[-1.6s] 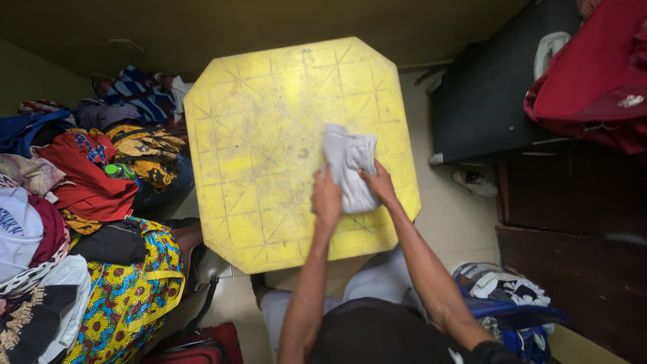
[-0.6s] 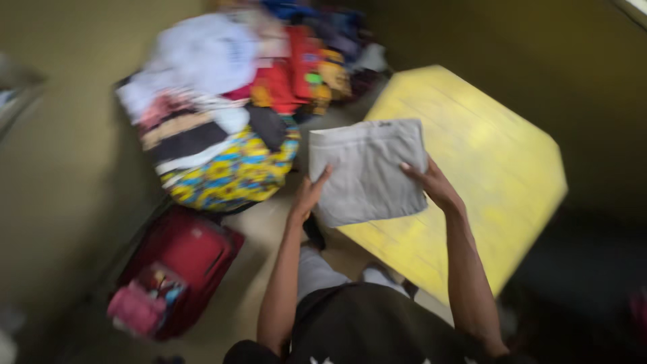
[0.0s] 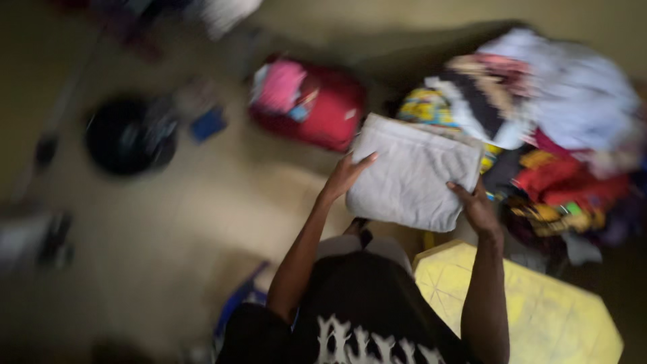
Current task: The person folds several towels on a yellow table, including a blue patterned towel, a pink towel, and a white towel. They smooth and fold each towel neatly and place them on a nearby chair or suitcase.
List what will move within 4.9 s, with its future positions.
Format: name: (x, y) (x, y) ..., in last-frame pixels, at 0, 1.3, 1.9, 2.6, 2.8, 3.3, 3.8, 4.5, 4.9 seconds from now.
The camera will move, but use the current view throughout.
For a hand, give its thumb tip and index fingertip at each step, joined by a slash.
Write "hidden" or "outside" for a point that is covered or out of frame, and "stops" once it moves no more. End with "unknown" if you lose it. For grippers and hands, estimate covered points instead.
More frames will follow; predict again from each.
folded white towel: (414, 174) (247, 104) (266, 70) (273, 71) (266, 65) stops
blue and orange patterned cloth: (208, 124) (208, 124) (208, 124) (208, 124) (208, 124) (208, 124) (208, 124) (188, 61) (62, 48)
black and white floral cloth: (160, 129) (160, 129) (160, 129) (160, 129) (160, 129) (160, 129) (158, 119) (112, 100) outside
beige and pink patterned cloth: (196, 96) (196, 96) (196, 96) (196, 96) (196, 96) (196, 96) (196, 96) (169, 73) (38, 36)
left hand: (373, 157)/(371, 157) (217, 92)/(214, 88) (244, 59)/(242, 58) (265, 84)/(265, 64) (256, 80)/(257, 68) (167, 101)/(163, 97) (152, 113)/(139, 110) (67, 96)/(70, 99) outside
right hand: (450, 185)/(459, 165) (279, 110)/(291, 95) (290, 80)/(300, 76) (275, 89)/(282, 77) (272, 86)/(278, 74) (198, 92)/(201, 90) (194, 101)/(203, 100) (154, 68)/(149, 68) outside

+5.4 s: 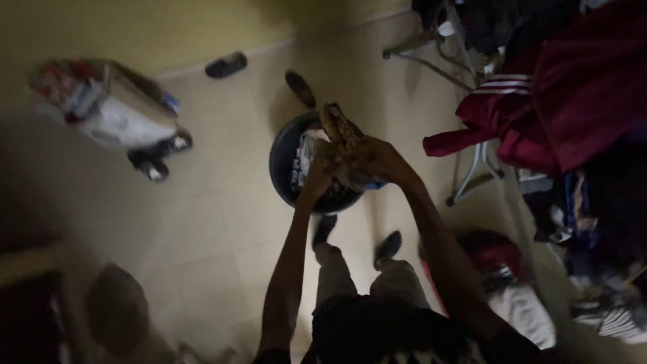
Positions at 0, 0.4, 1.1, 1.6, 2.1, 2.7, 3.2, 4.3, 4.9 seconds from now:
blue and orange patterned cloth: (346, 150) (372, 180) outside outside outside outside outside outside outside
left hand: (337, 162)/(336, 148) (359, 165)/(364, 153) (582, 334)/(590, 332) outside outside outside outside outside outside
right hand: (354, 166)/(350, 155) (430, 184)/(429, 169) outside outside outside outside outside outside outside

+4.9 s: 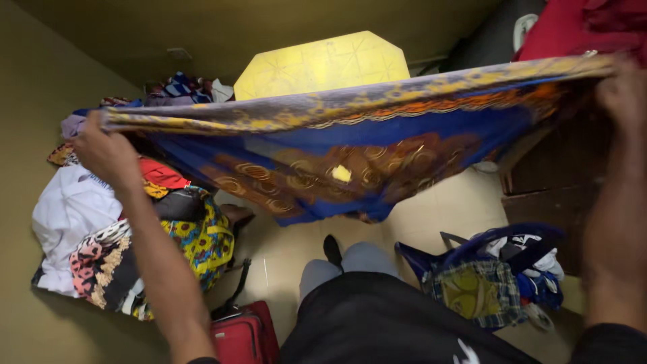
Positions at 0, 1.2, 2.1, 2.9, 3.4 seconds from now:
blue and orange patterned cloth: (349, 152) (330, 108) (324, 112) stops
left hand: (104, 131)/(103, 115) (195, 39)/(204, 37) (302, 124)/(297, 112) (301, 159)/(288, 150) (275, 173)/(261, 167)
right hand: (606, 65)/(590, 58) outside (375, 125)/(381, 112) (430, 141)/(433, 145) (387, 142)/(392, 127)

